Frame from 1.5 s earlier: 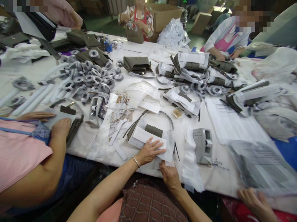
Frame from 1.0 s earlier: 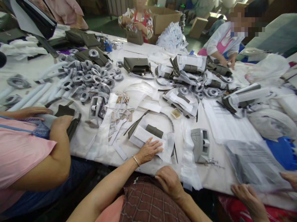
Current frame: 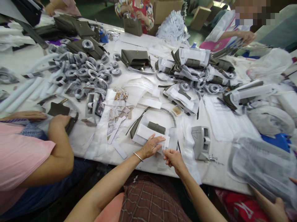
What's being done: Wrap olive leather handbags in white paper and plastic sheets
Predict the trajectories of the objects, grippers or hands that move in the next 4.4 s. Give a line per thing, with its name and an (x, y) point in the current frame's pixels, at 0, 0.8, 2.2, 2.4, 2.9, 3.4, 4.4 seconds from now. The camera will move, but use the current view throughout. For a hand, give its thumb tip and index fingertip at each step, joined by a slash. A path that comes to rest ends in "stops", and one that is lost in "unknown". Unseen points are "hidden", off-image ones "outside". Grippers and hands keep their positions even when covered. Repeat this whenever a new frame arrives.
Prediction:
left hand: (161, 146)/(165, 140) (159, 143)/(162, 139) (165, 152)/(167, 144) (165, 152)/(166, 145) (162, 149)/(164, 147) (163, 149)/(164, 148) (164, 152)/(166, 148)
right hand: (163, 150)/(165, 154) (162, 158)/(165, 161) (162, 167)/(159, 171) (163, 170)/(161, 174) (166, 149)/(168, 153) (169, 145)/(169, 146) (162, 166)/(161, 171)

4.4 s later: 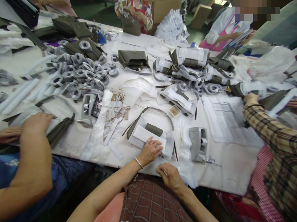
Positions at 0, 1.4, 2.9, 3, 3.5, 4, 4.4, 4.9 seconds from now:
right hand: (158, 168)/(157, 173) (163, 143)/(163, 142) (206, 154)/(206, 153) (207, 154)/(208, 153) (208, 169)/(208, 168) (189, 164)/(189, 167) (163, 145)/(164, 146) (158, 140)/(159, 143)

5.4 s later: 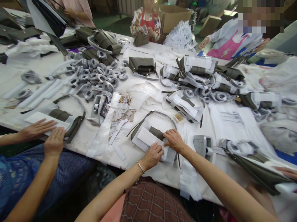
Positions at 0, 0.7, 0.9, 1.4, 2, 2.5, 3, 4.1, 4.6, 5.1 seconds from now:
olive handbag wrapped in white paper and plastic: (154, 138) (154, 139) (155, 140) (157, 143) (160, 147) stops
left hand: (161, 154)/(163, 154) (161, 152)/(163, 152) (147, 135)/(149, 130) (144, 139)/(140, 132) (147, 149)/(142, 138) (148, 150)/(152, 143) (150, 150)/(152, 141) (149, 148)/(152, 141) (158, 152)/(155, 142) (156, 151)/(155, 145)
right hand: (166, 143)/(165, 137) (174, 138)/(175, 134) (179, 143)/(183, 139) (174, 136)/(175, 132) (154, 139)/(158, 134) (155, 137)/(153, 135) unknown

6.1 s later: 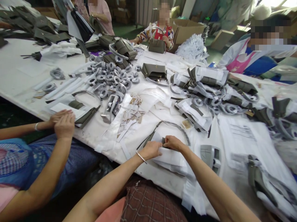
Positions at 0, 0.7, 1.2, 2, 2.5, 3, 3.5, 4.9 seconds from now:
left hand: (161, 154)/(161, 149) (157, 143)/(158, 138) (158, 146)/(158, 141) (175, 164)/(175, 155) (173, 165)/(175, 155) (176, 165)/(176, 156) (175, 167)/(177, 155) (157, 155)/(160, 145)
right hand: (165, 146)/(166, 144) (165, 144)/(167, 146) (162, 145)/(163, 147) (190, 161)/(190, 163) (179, 163)/(184, 165) (185, 163)/(183, 164) (183, 163)/(182, 161) (159, 159)/(160, 148)

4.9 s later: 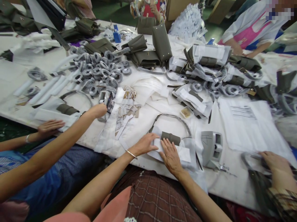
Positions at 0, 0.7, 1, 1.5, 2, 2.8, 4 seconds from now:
olive handbag wrapped in white paper and plastic: (169, 146) (168, 142) (168, 138) stops
left hand: (158, 149)/(160, 138) (153, 140)/(147, 133) (154, 138)/(152, 135) (153, 138)/(152, 135) (151, 146)/(161, 140) (150, 147)/(159, 141) (155, 150)/(159, 143)
right hand: (160, 152)/(161, 141) (165, 151)/(156, 141) (164, 145)/(157, 137) (164, 144)/(157, 137) (159, 145)/(156, 137) (166, 151)/(160, 140) (162, 150)/(158, 140)

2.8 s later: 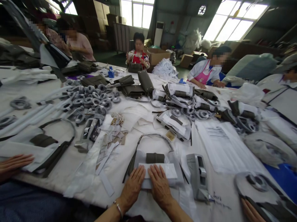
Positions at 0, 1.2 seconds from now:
left hand: (136, 181)/(146, 171) (143, 185)/(146, 173)

